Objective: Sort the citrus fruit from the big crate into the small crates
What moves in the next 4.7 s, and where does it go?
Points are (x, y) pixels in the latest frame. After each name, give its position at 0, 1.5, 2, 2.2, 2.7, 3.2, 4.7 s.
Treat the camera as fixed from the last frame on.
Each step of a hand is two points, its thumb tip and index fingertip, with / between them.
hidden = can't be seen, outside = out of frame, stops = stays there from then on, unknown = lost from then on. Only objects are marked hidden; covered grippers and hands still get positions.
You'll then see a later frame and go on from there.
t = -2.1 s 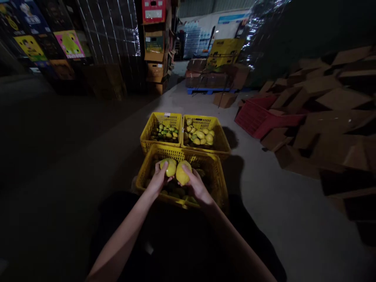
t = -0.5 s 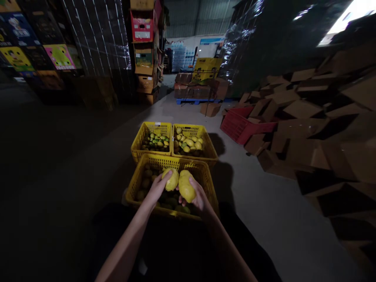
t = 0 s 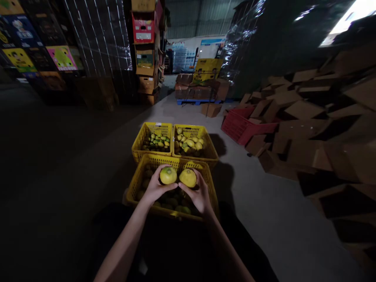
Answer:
round yellow-green lemon: (168, 176) (161, 182) (159, 187) (157, 176) (159, 178) (161, 173) (163, 174)
oval yellow lemon: (188, 178) (184, 183) (183, 187) (180, 179) (184, 182) (182, 177) (181, 175)
left hand: (178, 184)/(172, 168) (160, 167)/(165, 169) (160, 171)/(166, 176) (154, 167)/(160, 161) (155, 170)/(158, 162) (153, 169)/(159, 162) (156, 168)/(161, 164)
right hand: (180, 183)/(188, 170) (191, 170)/(178, 173) (188, 175)/(178, 175) (186, 170)/(179, 168) (189, 173)/(184, 166) (189, 172)/(183, 166) (188, 172)/(181, 169)

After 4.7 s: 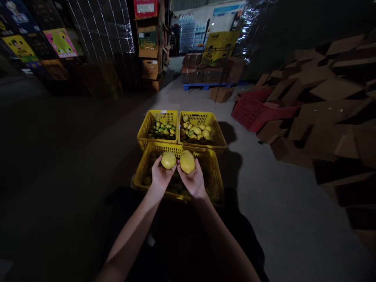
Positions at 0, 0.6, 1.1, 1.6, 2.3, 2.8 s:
round yellow-green lemon: (169, 161) (166, 171) (166, 175) (166, 171) (164, 162) (163, 164)
oval yellow lemon: (187, 162) (189, 174) (189, 178) (188, 175) (190, 166) (187, 168)
left hand: (161, 155)/(167, 151) (165, 156)/(167, 162) (166, 159)/(166, 167) (166, 158)/(170, 158) (159, 153)/(167, 150) (158, 156)/(161, 150)
right hand: (194, 159)/(188, 156) (190, 161)/(186, 164) (190, 164)/(186, 169) (190, 162)/(187, 166) (195, 158)/(188, 154) (195, 159)/(189, 153)

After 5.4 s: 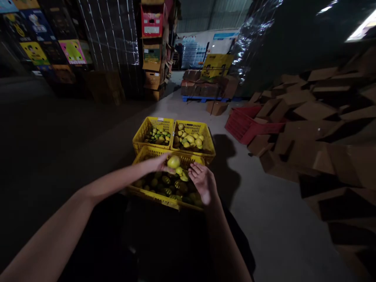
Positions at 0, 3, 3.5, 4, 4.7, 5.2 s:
green citrus fruit: hidden (201, 184) (196, 179) (187, 166) (180, 172) (178, 170)
long bumpy yellow lemon: hidden hidden hidden (156, 160) (155, 162) (160, 169)
right hand: (198, 167)/(196, 163) (205, 175)/(203, 176) (202, 175)/(203, 176) (194, 164)/(193, 166) (183, 162)/(179, 165) (183, 160)/(177, 163)

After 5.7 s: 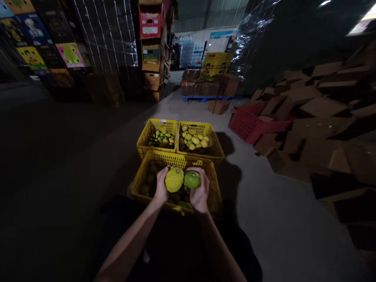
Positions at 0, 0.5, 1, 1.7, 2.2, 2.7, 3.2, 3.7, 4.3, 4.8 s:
green citrus fruit: (187, 175) (182, 172) (181, 174) (184, 169) (172, 170) (160, 171) (161, 178) (158, 175) (162, 167) (167, 166)
long bumpy yellow lemon: (175, 179) (166, 171) (166, 175) (164, 173) (173, 177) (169, 187) (178, 182) (182, 180) (182, 180) (181, 174)
left hand: (166, 167)/(171, 167) (161, 164)/(168, 163) (162, 167)/(166, 166) (159, 165)/(168, 162) (167, 165)/(171, 166) (155, 157)/(163, 165) (152, 165)/(168, 175) (152, 158)/(161, 169) (156, 162)/(166, 166) (167, 161)/(168, 164)

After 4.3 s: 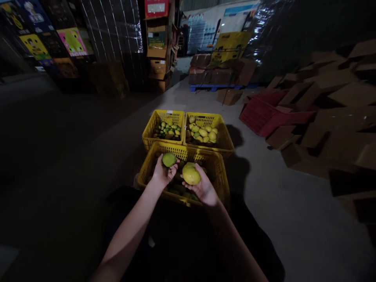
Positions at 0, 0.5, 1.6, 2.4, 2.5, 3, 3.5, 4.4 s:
green citrus fruit: (169, 160) (175, 158) (177, 156) (168, 158) (165, 158) (170, 158) (169, 152) (171, 159)
long bumpy yellow lemon: (191, 173) (190, 167) (200, 161) (195, 164) (197, 164) (189, 166) (195, 162) (196, 165)
left hand: (163, 154)/(174, 158) (175, 153)/(176, 157) (176, 163)/(171, 149) (164, 149)/(175, 154) (159, 148)/(175, 157) (163, 151)/(176, 155) (177, 159)/(167, 143) (166, 152)/(176, 153)
right hand: (194, 163)/(187, 168) (190, 163)/(186, 164) (194, 171)/(204, 154) (204, 161)/(191, 157) (206, 161)/(191, 160) (197, 159)/(184, 161) (186, 168)/(200, 155) (206, 161)/(198, 161)

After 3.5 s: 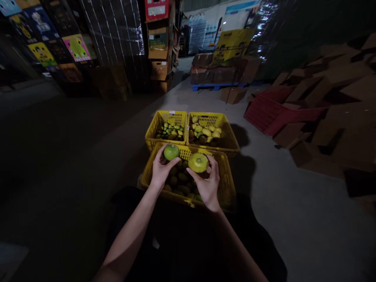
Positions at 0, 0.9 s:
green citrus fruit: (172, 153) (174, 160)
left hand: (180, 159)/(169, 144) (169, 153)/(179, 154)
right hand: (189, 169)/(204, 156) (210, 162)/(202, 162)

